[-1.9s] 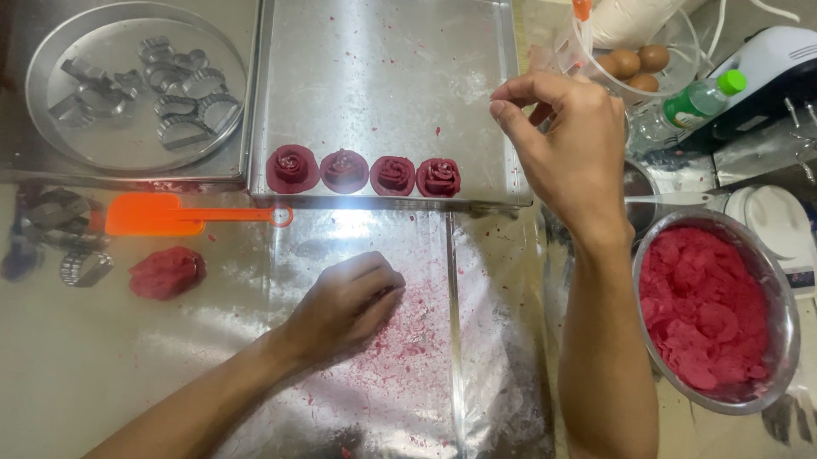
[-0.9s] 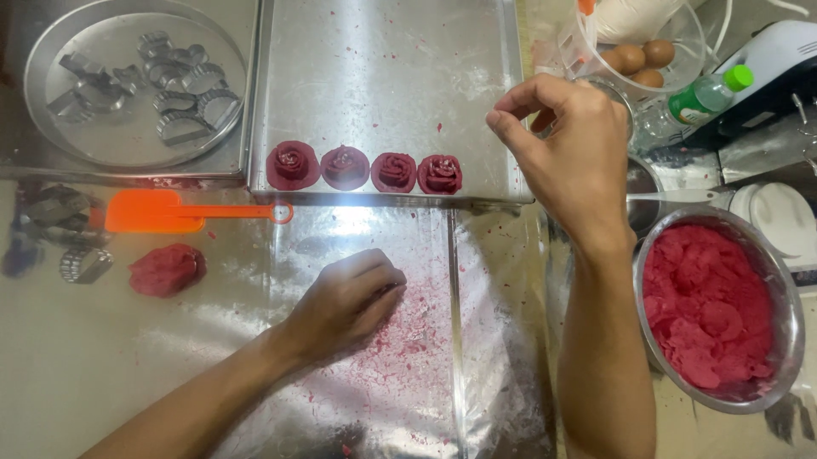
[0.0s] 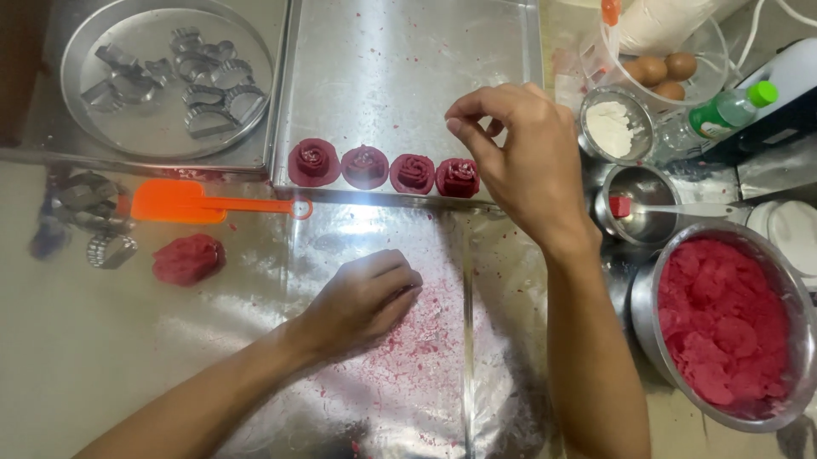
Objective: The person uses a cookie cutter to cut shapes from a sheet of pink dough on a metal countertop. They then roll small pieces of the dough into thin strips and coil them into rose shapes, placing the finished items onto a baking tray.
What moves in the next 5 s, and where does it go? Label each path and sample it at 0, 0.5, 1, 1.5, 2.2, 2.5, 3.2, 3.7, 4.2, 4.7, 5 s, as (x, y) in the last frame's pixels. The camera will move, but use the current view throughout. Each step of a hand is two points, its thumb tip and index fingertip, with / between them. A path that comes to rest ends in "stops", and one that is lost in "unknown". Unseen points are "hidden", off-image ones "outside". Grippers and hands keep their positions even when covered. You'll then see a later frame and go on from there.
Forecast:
right hand: (446, 122)/(447, 122) (447, 121)/(445, 121) (449, 127)/(447, 122) (446, 129)/(445, 126) (439, 133)/(461, 137) (445, 133)/(451, 132) (532, 114)/(533, 85) (602, 144)/(604, 141) (599, 132)/(601, 130) (609, 106)/(613, 111) (605, 86)/(599, 89)

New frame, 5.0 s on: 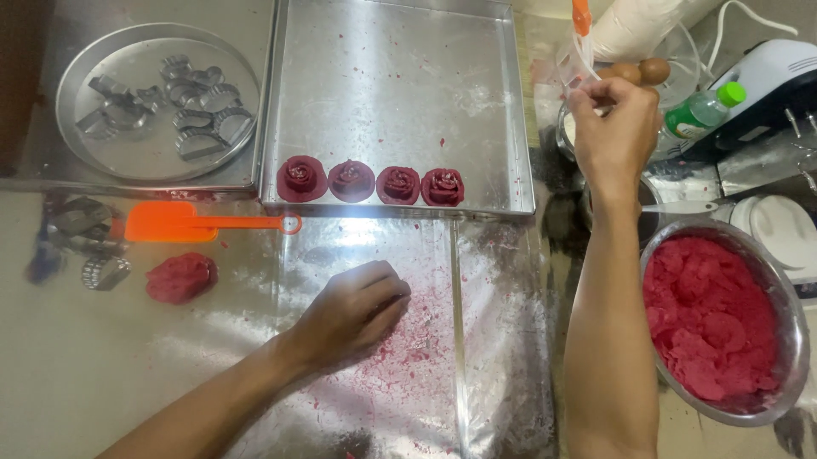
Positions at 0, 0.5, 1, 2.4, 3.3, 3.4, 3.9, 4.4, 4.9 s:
right hand: (577, 93)/(573, 97) (441, 126)/(444, 129) (424, 126)/(427, 129) (424, 130)/(428, 130) (423, 150)/(430, 146) (422, 156)/(433, 151) (364, 144)/(370, 143) (368, 147)/(364, 153) (369, 157)/(365, 161)

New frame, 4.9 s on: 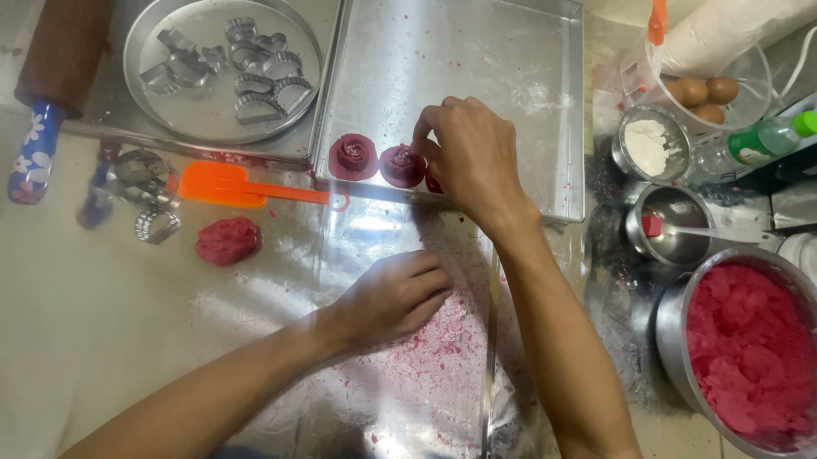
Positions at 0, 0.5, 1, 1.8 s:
left hand: (451, 291)/(443, 298) (449, 293)/(444, 294) (447, 291)/(444, 293) (431, 265)/(432, 246)
right hand: (429, 145)/(425, 149) (377, 129)/(373, 130) (378, 135)/(376, 143) (719, 228)/(714, 234)

